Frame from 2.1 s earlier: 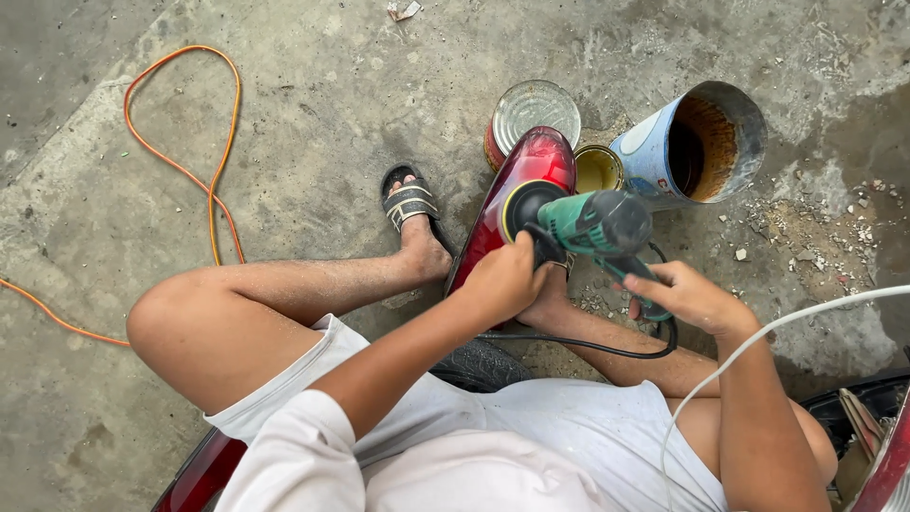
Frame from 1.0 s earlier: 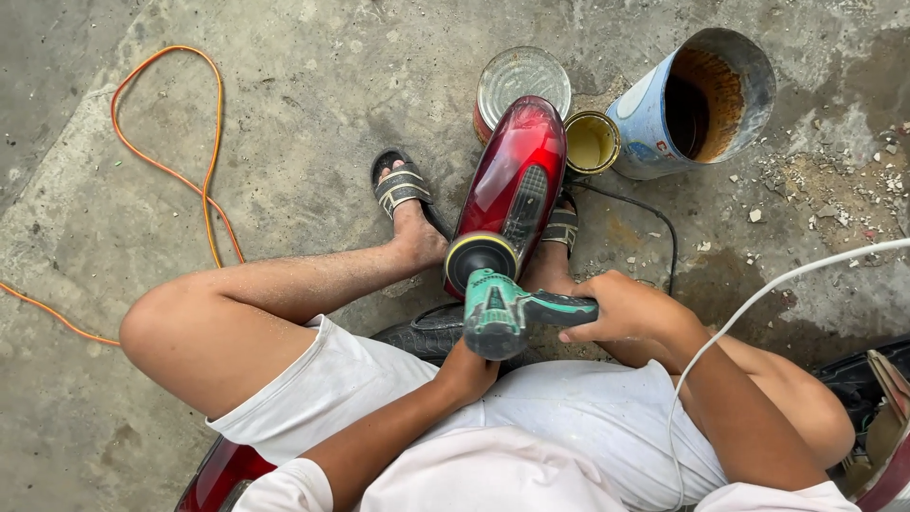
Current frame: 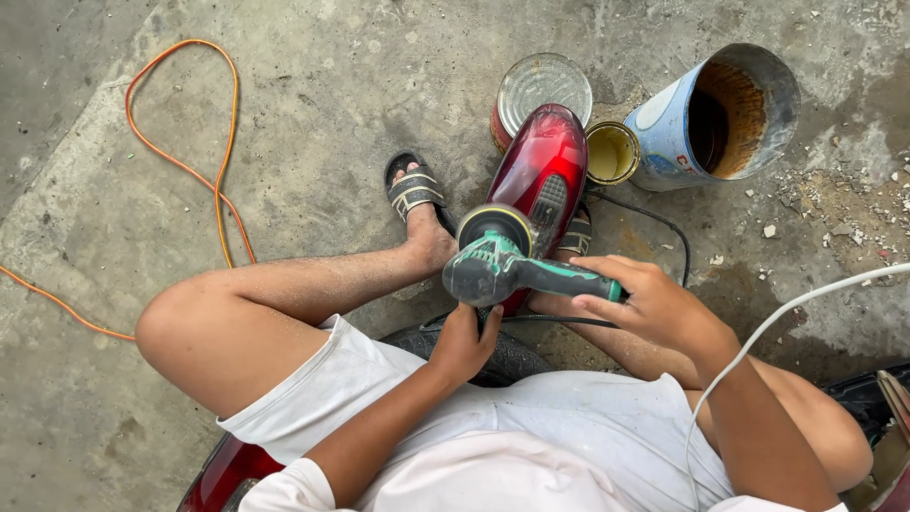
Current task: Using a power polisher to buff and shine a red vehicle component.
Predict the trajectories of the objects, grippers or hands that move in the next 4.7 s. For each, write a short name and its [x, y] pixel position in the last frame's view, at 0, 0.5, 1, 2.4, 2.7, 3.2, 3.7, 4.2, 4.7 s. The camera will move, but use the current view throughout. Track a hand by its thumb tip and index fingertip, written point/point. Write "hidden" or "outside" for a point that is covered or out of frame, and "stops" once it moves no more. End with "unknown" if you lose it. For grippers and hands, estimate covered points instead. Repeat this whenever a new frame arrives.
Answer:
green and black power polisher: [498, 267] [538, 203] [512, 194] [454, 288] [458, 278] [483, 224] [529, 142] [507, 162] [473, 218]
left hand: [491, 307]/[488, 288] [514, 250]/[502, 244] [490, 236]/[478, 238] [468, 310]/[459, 309] [469, 301]/[468, 297] [467, 262]/[452, 233] [492, 193]/[471, 189] [480, 211]/[458, 212] [461, 262]/[447, 222]
right hand: [580, 298]/[571, 262] [626, 244]/[618, 215] [593, 236]/[585, 208] [515, 323]/[508, 282] [522, 309]/[513, 270] [560, 257]/[552, 225] [594, 201]/[591, 182] [577, 214]/[574, 192] [544, 263]/[540, 227]

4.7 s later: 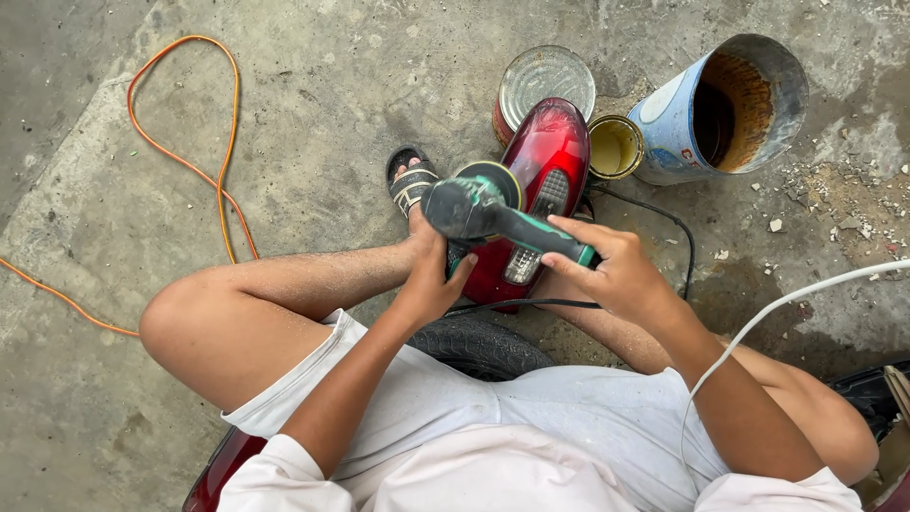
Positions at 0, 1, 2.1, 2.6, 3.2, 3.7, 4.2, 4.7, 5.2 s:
green and black power polisher: [481, 213] [487, 295] [565, 215] [617, 153] [615, 156] [631, 185] [631, 165] [612, 119] [573, 104]
left hand: [469, 258]/[455, 218] [500, 331]/[497, 340] [526, 262]/[512, 243] [564, 202]/[540, 185] [551, 196]/[532, 177] [530, 220]/[533, 194] [533, 214]/[536, 189] [519, 177]/[525, 152] [493, 173]/[494, 147]
right hand: [552, 258]/[548, 221] [564, 324]/[548, 289] [628, 273]/[624, 236] [677, 218]/[677, 181] [657, 217]/[649, 195] [641, 229]/[626, 224] [631, 218]/[643, 218] [617, 171]/[629, 171] [585, 157]/[599, 156]

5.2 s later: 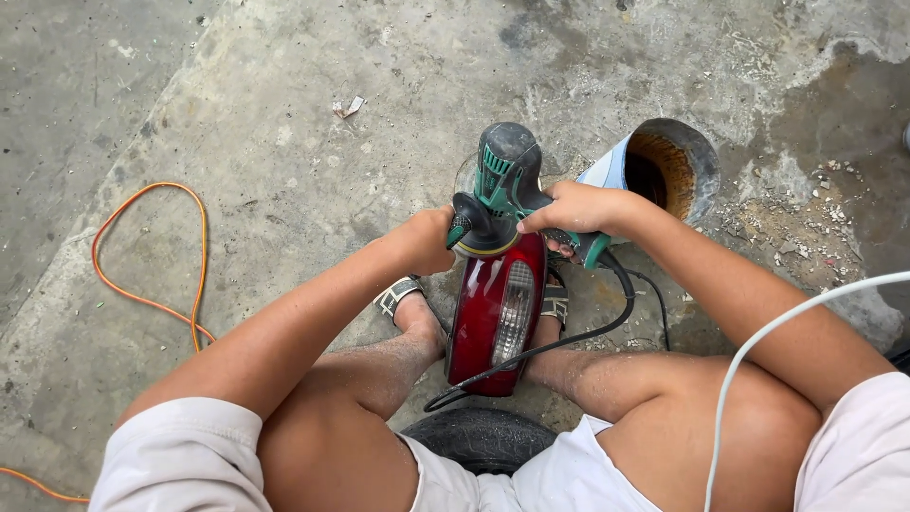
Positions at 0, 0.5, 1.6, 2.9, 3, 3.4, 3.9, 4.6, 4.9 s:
green and black power polisher: [508, 185] [538, 179] [517, 169] [500, 157] [499, 156] [515, 160] [527, 174] [547, 238] [550, 225]
left hand: [449, 255]/[445, 231] [476, 246]/[472, 222] [470, 241]/[462, 219] [462, 236]/[457, 209] [461, 236]/[457, 209] [468, 238]/[461, 212] [475, 251]/[465, 227] [495, 327]/[481, 296] [499, 312]/[486, 282]
right hand: [528, 228]/[540, 225] [558, 224]/[570, 223] [540, 208]/[556, 208] [523, 196]/[540, 191] [523, 195]/[540, 190] [537, 200]/[554, 198] [551, 220]/[566, 218] [580, 288]/[587, 274] [580, 274]/[588, 261]

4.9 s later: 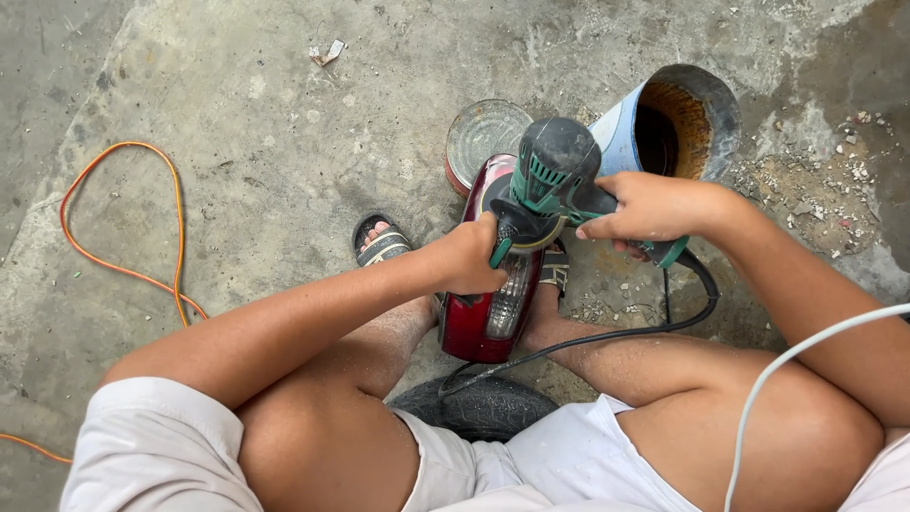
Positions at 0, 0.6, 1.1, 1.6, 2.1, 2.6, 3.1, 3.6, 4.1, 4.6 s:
green and black power polisher: [556, 182] [558, 148] [533, 130] [512, 115] [533, 139] [559, 174] [557, 157] [538, 134] [516, 138] [484, 176]
left hand: [501, 275]/[487, 244] [499, 234]/[487, 205] [473, 215]/[466, 188] [463, 200]/[453, 176] [482, 227]/[471, 199] [499, 265]/[487, 236] [500, 248]/[488, 216] [485, 222]/[475, 193] [470, 231]/[460, 202] [459, 268]/[442, 241]
right hand: [588, 232]/[595, 220] [583, 203]/[593, 194] [557, 178]/[569, 175] [539, 164]/[553, 160] [563, 187]/[577, 182] [594, 227]/[607, 214] [589, 210]/[602, 203] [568, 186]/[585, 183] [552, 187]/[567, 184] [530, 216]/[544, 209]

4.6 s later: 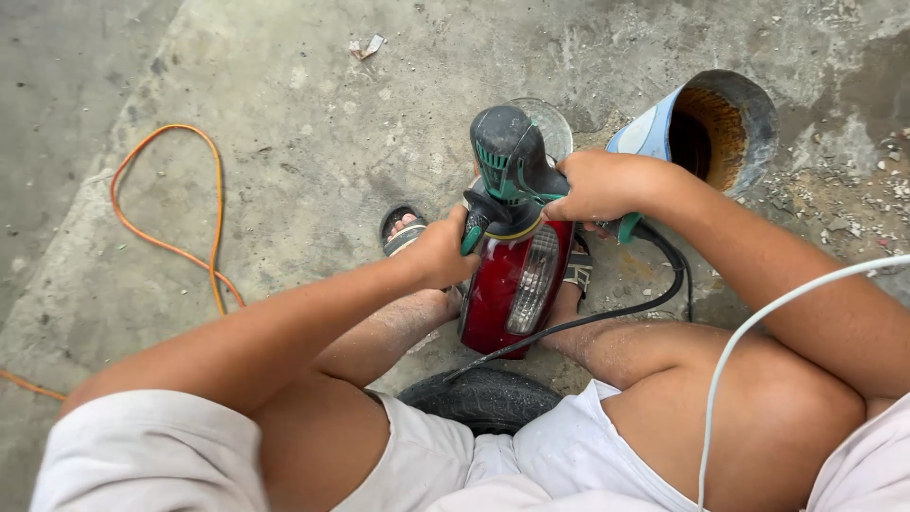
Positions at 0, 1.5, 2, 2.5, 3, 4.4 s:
green and black power polisher: [512, 169] [490, 166] [509, 141] [535, 123] [526, 123] [485, 173]
left hand: [479, 259]/[464, 231] [461, 260]/[452, 221] [469, 235]/[463, 201] [466, 205]/[480, 178] [457, 208]/[471, 182] [438, 270]/[433, 246]
right hand: [556, 212]/[570, 206] [542, 209]/[568, 209] [558, 184]/[574, 179] [566, 177]/[584, 172] [563, 175]/[580, 171] [534, 213]/[554, 209]

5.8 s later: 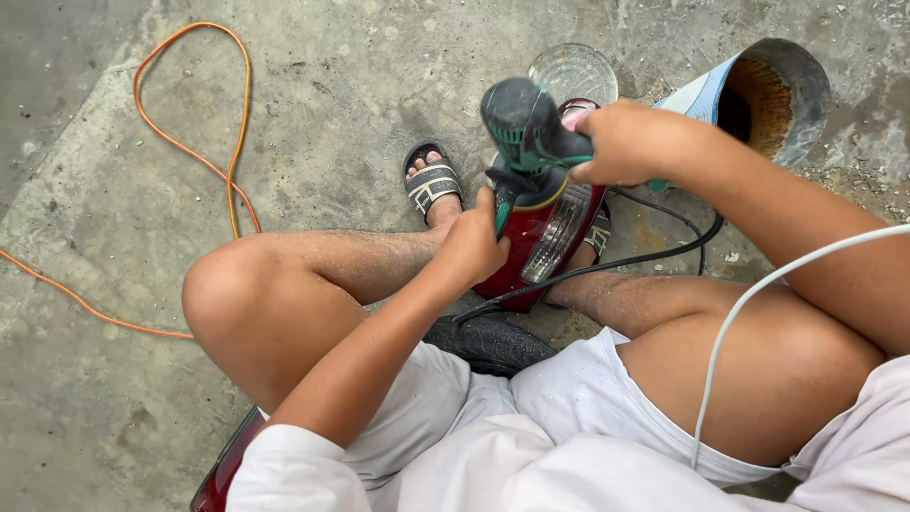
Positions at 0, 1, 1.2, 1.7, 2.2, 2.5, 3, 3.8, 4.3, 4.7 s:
green and black power polisher: [528, 139] [508, 221] [513, 200] [535, 126] [561, 62] [572, 44] [594, 29] [629, 50] [639, 93] [647, 135]
left hand: [505, 235]/[488, 203] [502, 295]/[479, 254] [508, 281]/[488, 243] [500, 214]/[497, 182] [521, 148]/[518, 118] [527, 122]/[527, 100] [538, 101]/[538, 80] [568, 123]/[564, 95] [577, 164]/[575, 133] [590, 208]/[589, 163]
right hand: [581, 175]/[588, 145] [562, 244]/[559, 209] [573, 228]/[575, 190] [597, 153]/[610, 131] [624, 92]/[649, 63] [628, 76]/[655, 53] [637, 73]/[663, 58] [667, 104]/[690, 97] [678, 141]/[695, 138] [681, 169]/[697, 174]

